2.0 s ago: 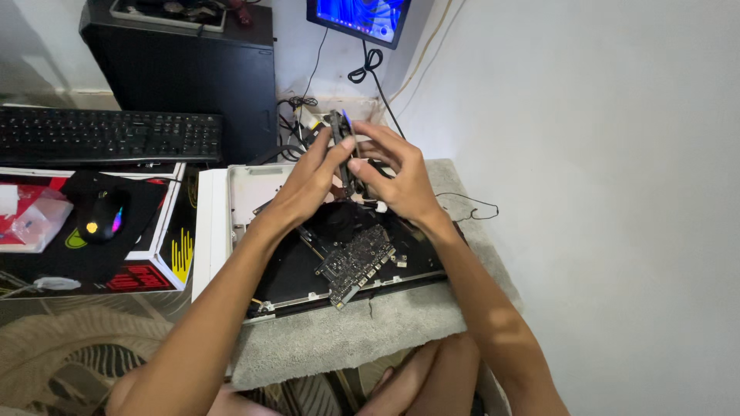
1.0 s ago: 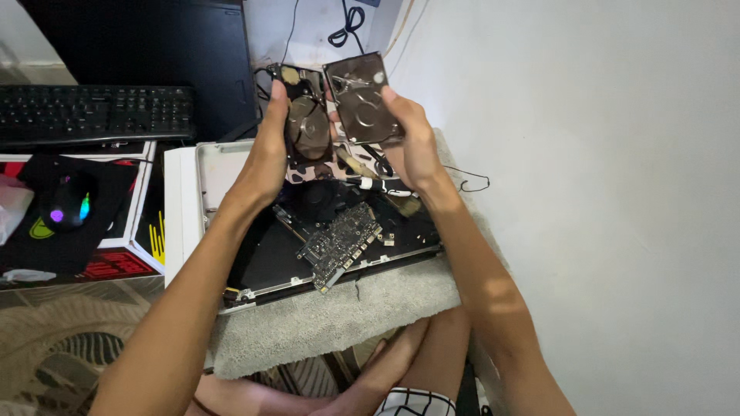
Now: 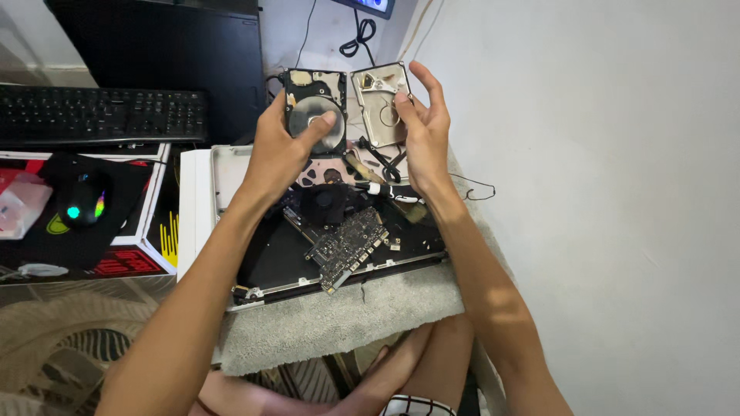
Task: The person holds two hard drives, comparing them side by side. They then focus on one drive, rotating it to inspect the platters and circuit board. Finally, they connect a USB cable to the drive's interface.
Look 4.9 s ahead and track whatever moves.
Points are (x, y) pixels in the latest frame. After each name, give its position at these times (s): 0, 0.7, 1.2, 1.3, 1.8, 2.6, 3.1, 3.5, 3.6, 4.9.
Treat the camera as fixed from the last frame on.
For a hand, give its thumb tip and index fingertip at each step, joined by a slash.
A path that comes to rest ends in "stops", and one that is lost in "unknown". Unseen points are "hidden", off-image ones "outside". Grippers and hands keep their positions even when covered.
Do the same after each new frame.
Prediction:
left hand: (332, 114)/(326, 102) (327, 106)/(318, 89) (319, 114)/(293, 83) (325, 108)/(299, 81) (328, 111)/(299, 84) (325, 118)/(295, 86) (324, 119)/(293, 87) (326, 118)/(296, 86) stops
right hand: (397, 93)/(410, 64) (385, 96)/(395, 71) (386, 98)/(394, 71) (385, 99)/(393, 72) (385, 101)/(393, 74) (385, 100)/(391, 74) stops

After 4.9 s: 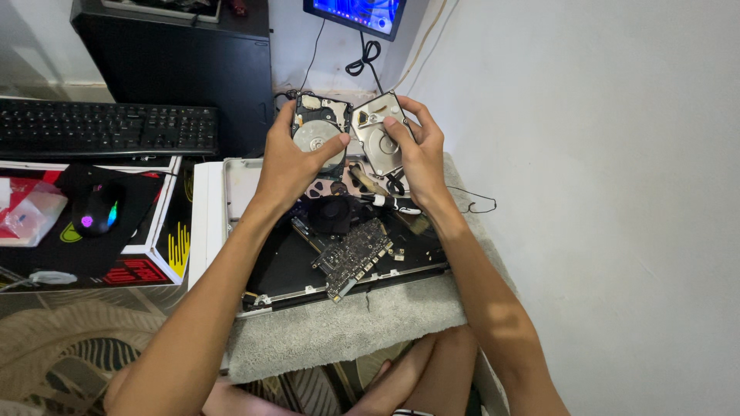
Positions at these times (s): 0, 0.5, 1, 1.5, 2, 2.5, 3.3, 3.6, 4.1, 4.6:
left hand: (344, 141)/(312, 107) (342, 142)/(309, 107) (336, 138)/(308, 108) (335, 136)/(308, 107) (332, 133)/(308, 107) (334, 131)/(309, 106) (334, 128)/(307, 104) (334, 123)/(312, 103) (329, 129)/(304, 106) (332, 122)/(313, 102)

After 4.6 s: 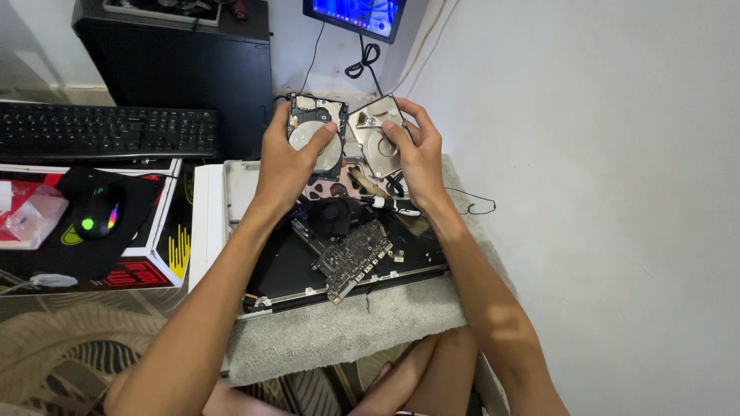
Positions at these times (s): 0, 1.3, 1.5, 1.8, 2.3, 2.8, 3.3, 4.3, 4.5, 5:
left hand: (331, 125)/(312, 105) (336, 131)/(310, 107) (332, 133)/(307, 108) (330, 133)/(305, 108) (334, 132)/(308, 107) (336, 133)/(308, 107) (333, 136)/(304, 109) (333, 135)/(305, 109) (329, 134)/(302, 109) (327, 124)/(272, 70)

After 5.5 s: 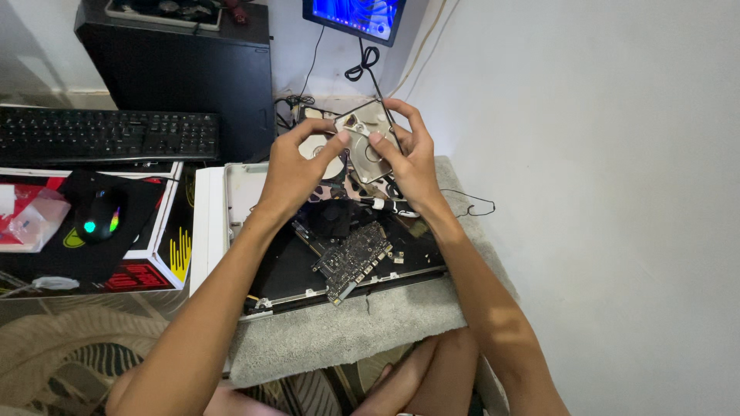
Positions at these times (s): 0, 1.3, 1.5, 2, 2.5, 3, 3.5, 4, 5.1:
open hard drive with exposed platter: (320, 148) (322, 147) (321, 148) (322, 148) (324, 149) (331, 156) stops
silver hard drive cover: (368, 141) (358, 152) (357, 153) (355, 156) (354, 157) (360, 149) (357, 153) stops
left hand: (349, 136)/(342, 128) (348, 144)/(341, 147) (351, 146)/(344, 148) (354, 147)/(347, 148) (356, 146)/(349, 142) (364, 153)/(358, 139) (371, 160)/(363, 144) (373, 160)/(364, 154) (367, 149)/(358, 151)
right hand: (371, 137)/(384, 99) (354, 143)/(359, 128) (358, 140)/(360, 131) (354, 144)/(359, 132) (355, 141)/(360, 131) (360, 137)/(360, 127) (356, 140)/(358, 127) (358, 143)/(359, 128) (371, 144)/(358, 124)

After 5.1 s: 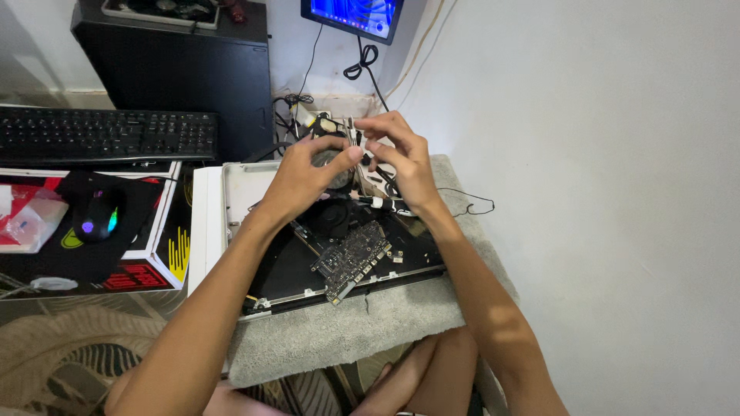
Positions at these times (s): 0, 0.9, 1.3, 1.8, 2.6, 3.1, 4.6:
open hard drive with exposed platter: (331, 156) (328, 157) (327, 155) (320, 146) (299, 130) (303, 132) (317, 135)
silver hard drive cover: (355, 156) (347, 149) (351, 148) (371, 132) (355, 168) (356, 170) (342, 184)
left hand: (366, 148)/(356, 150) (350, 139)/(353, 153) (355, 141)/(356, 147) (338, 134)/(343, 125) (303, 123)/(317, 112) (312, 127)/(316, 112) (325, 125)/(293, 84)
right hand: (370, 143)/(356, 123) (347, 200)/(351, 102) (344, 188)/(360, 100) (361, 164)/(380, 87) (359, 195)/(331, 140) (350, 193)/(332, 143) (329, 178)/(329, 144)

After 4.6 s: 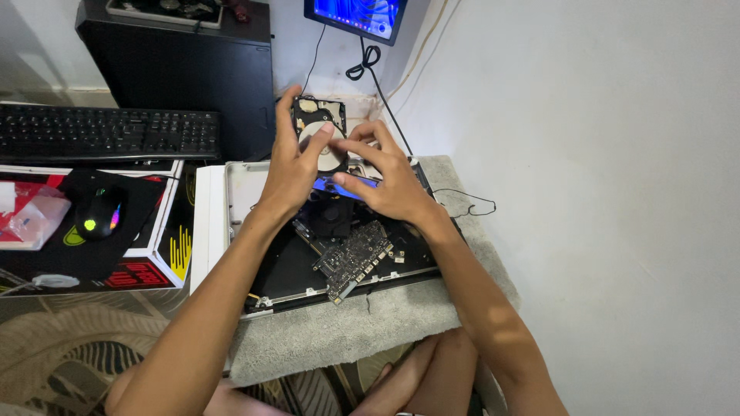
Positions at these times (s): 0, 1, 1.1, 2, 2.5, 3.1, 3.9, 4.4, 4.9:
left hand: (329, 125)/(297, 84) (333, 129)/(304, 88) (331, 126)/(304, 87) (311, 118)/(295, 82) (329, 141)/(303, 82) (335, 143)/(305, 86) (339, 146)/(309, 88) stops
right hand: (332, 178)/(333, 144) (336, 172)/(336, 141) (335, 172)/(335, 139) (343, 157)/(344, 147) (342, 158)/(336, 128) (345, 155)/(341, 128) (347, 155)/(348, 155) (342, 160)/(334, 131) (347, 155)/(348, 153)

